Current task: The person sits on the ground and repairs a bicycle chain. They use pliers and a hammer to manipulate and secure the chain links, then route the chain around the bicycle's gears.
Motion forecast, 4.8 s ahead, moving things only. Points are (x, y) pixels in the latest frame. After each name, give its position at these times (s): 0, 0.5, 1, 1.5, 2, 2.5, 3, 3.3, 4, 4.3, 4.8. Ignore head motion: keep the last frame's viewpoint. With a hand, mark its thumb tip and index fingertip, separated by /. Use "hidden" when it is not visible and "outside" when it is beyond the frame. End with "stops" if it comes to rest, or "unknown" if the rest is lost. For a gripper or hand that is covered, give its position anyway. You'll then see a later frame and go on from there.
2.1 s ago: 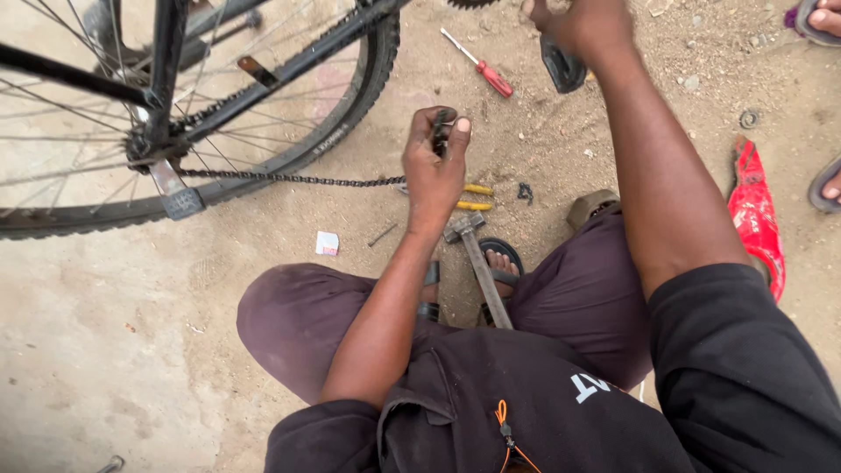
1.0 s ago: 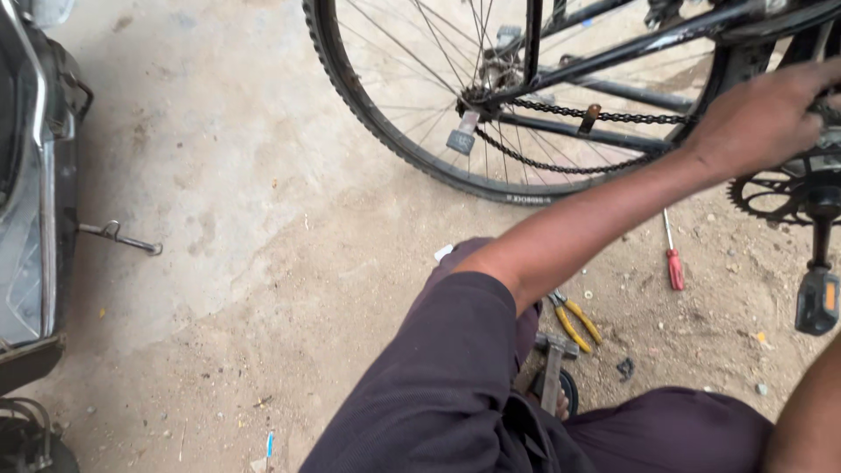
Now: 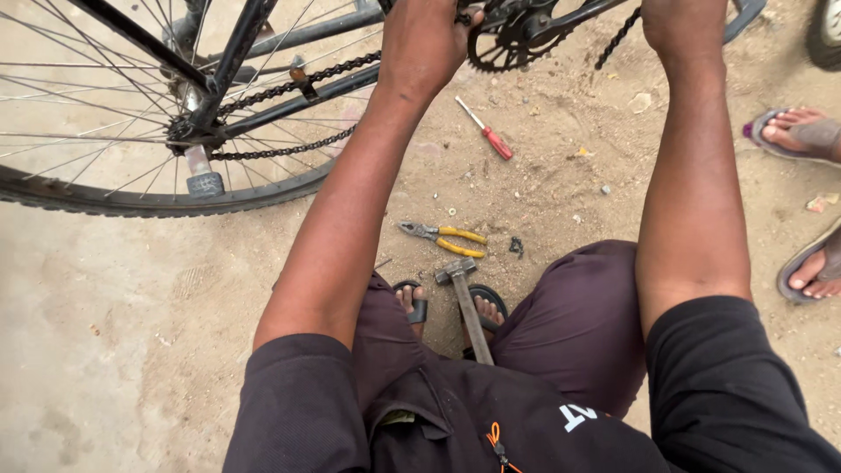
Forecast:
black bicycle chain: (335, 71) (365, 66) (330, 210) (349, 190) (372, 184) (366, 180) (367, 180) (364, 184) (357, 189) (343, 214) (349, 197)
bicycle crank with chainring and pedal: (542, 45) (543, 42) (501, 73) (443, 102) (454, 106) (468, 112) stops
left hand: (475, 12)/outside (519, 168)/(505, 156) (450, 187)/(434, 169) (463, 182)/(457, 162) (460, 162)/(463, 143) (465, 162)/(458, 154) (459, 164)/(457, 151) (459, 166)/(460, 158) (463, 155)/(461, 165) (455, 168)/(453, 176) (460, 183)/(452, 183)

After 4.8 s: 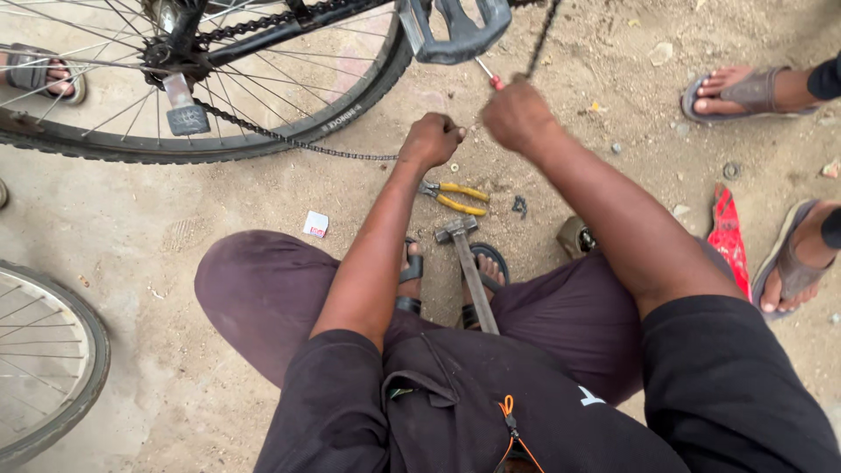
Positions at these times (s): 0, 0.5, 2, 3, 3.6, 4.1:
black bicycle chain: (344, 154) (328, 129) (320, 168) (311, 183) (315, 184) (322, 184)
left hand: (462, 135)/(454, 136) (435, 125)/(431, 124) (451, 194)/(449, 194) (425, 167)/(417, 156) (422, 199)/(417, 186) (426, 199)/(421, 188)
right hand: (499, 117)/(516, 125) (489, 158)/(489, 154) (625, 67)/(647, 62) (461, 172)/(462, 170) (445, 197)/(442, 186) (439, 200)/(438, 186)

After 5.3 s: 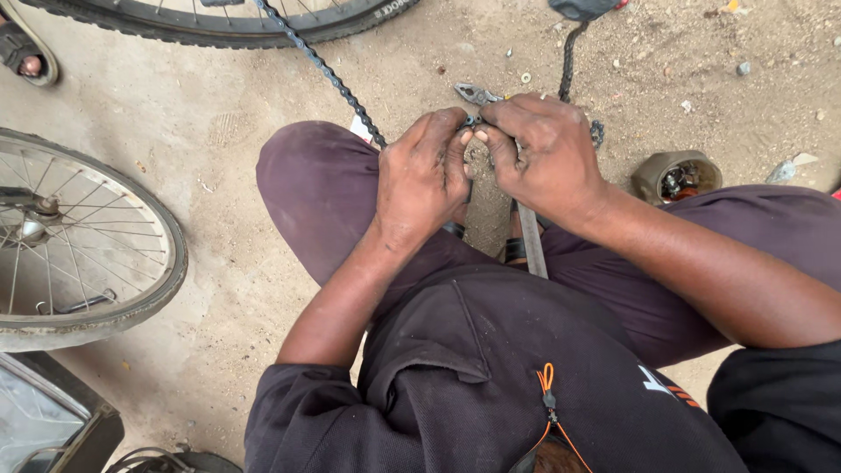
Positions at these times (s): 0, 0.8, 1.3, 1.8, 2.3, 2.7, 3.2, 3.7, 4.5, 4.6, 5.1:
black bicycle chain: (347, 95) (355, 95) (357, 93) (359, 98) (367, 99) (370, 96) (370, 97) (368, 102) (313, 66) (320, 61) (327, 62)
left hand: (464, 131)/(462, 114) (459, 142)/(462, 127) (463, 142)/(464, 129) (473, 134)/(468, 124) (474, 141)/(472, 125) (463, 157)/(472, 130) (458, 169)/(473, 138) (465, 158)/(476, 130) (450, 133)/(441, 122) (452, 137)/(443, 126) (458, 144)/(447, 126)
right hand: (485, 132)/(486, 117) (495, 141)/(492, 131) (500, 148)/(498, 136) (496, 138)/(492, 122) (504, 144)/(497, 126) (509, 152)/(507, 146) (508, 156)/(507, 153) (496, 144)/(498, 144) (474, 129)/(476, 120) (469, 133)/(470, 121) (477, 136)/(477, 124)

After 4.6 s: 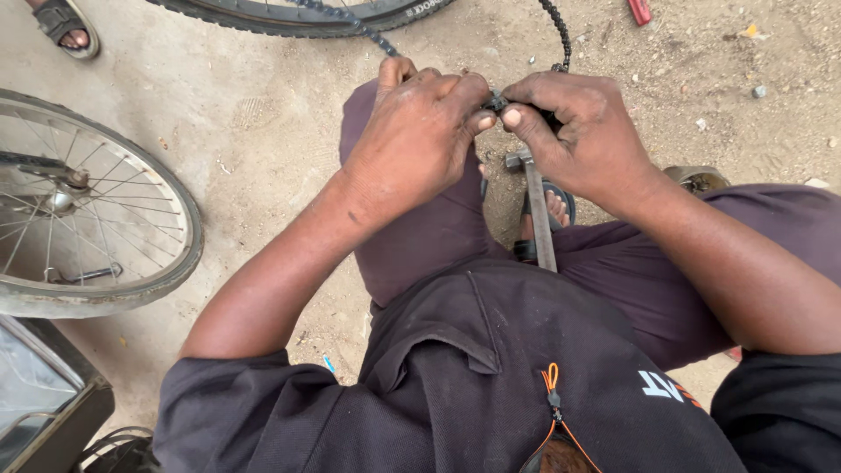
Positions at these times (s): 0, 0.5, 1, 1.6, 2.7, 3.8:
black bicycle chain: (371, 34) (376, 36) (399, 39) (417, 40) (412, 20) (358, 29)
yellow-handled pliers: (528, 90) (528, 90) (528, 90) (528, 90) (526, 112) (535, 135)
left hand: (488, 118)/(480, 108) (493, 125)/(484, 107) (490, 127)/(487, 114) (507, 133)/(498, 122) (539, 26)/(548, 24) (444, 83)/(444, 87)
right hand: (505, 115)/(506, 104) (512, 120)/(512, 109) (511, 122)/(513, 114) (516, 125)/(514, 118) (530, 129)/(536, 122) (553, 217)/(519, 186)

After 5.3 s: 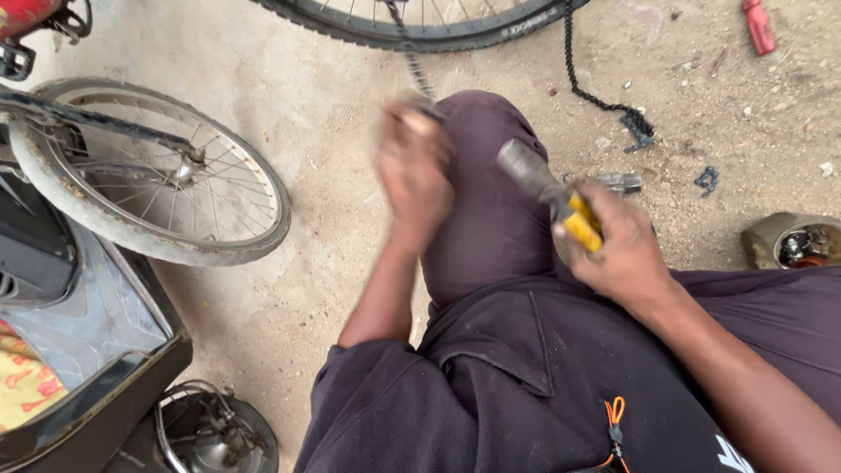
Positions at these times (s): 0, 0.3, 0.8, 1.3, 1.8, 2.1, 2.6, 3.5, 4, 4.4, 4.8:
black bicycle chain: (417, 72) (404, 68) (414, 85) (417, 89) (416, 87) (418, 86) (494, 37) (500, 59) (502, 65) (503, 74) (508, 74)
yellow-handled pliers: (560, 200) (570, 182) (541, 165) (546, 193) (528, 188) (535, 161) (694, 138) (772, 118) outside outside outside
left hand: (428, 115)/(435, 114) (437, 133)/(440, 135) (456, 138)/(456, 146) (475, 144)/(474, 137) (472, 134)/(471, 134) (469, 131)/(470, 135) (613, 43)/(606, 44) (639, 98)/(648, 84) (644, 96)/(646, 85) (649, 99)/(661, 79) (644, 95)/(651, 90)
right hand: (556, 225)/(569, 187) (575, 256)/(571, 216) (582, 216)/(572, 184) (559, 258)/(569, 237) (549, 250)/(555, 231) (569, 222)/(580, 206) (623, 212)/(634, 181) (644, 240)/(648, 213) (642, 216)/(653, 192) (638, 214)/(668, 201) (645, 188)/(679, 177)

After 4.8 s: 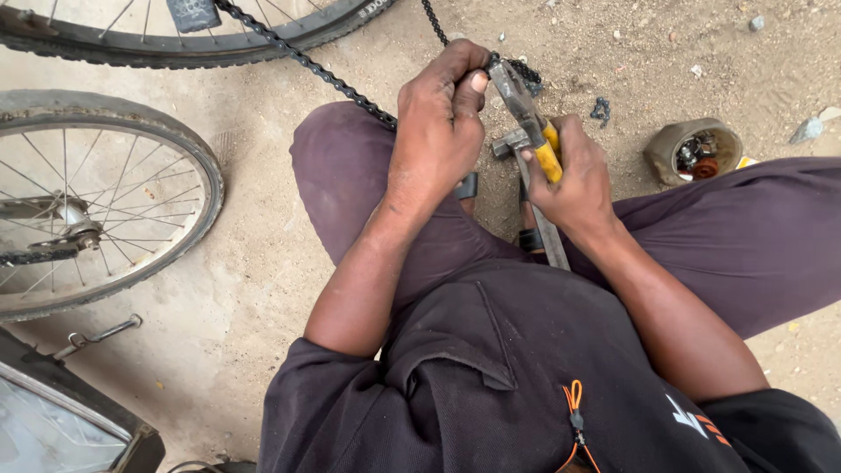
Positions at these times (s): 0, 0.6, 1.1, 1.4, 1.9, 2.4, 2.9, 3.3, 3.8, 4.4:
black bicycle chain: (344, 88) (349, 89) (344, 71) (339, 83) outside outside outside (345, 52) (330, 51) (338, 63)
yellow-handled pliers: (530, 124) (541, 113) (548, 113) (717, 86) (717, 86) (717, 86) (717, 86) (717, 86) (717, 86) hidden
left hand: (480, 74)/(485, 67) (478, 75)/(488, 69) (473, 45)/(469, 50) (493, 59)/(485, 57) (518, 30)/(510, 21) (517, 61)/(510, 49) (496, 43)/(485, 40) (484, 123)/(476, 112) (479, 98)/(488, 78) (492, 106)/(494, 91)
right hand: (527, 153)/(551, 136) (546, 145)/(559, 117) (509, 178)/(540, 143) (527, 84)/(541, 64) outside outside (544, 19)/outside (495, 153)/(497, 123) (545, 102)/(544, 83) (520, 108)/(517, 89)

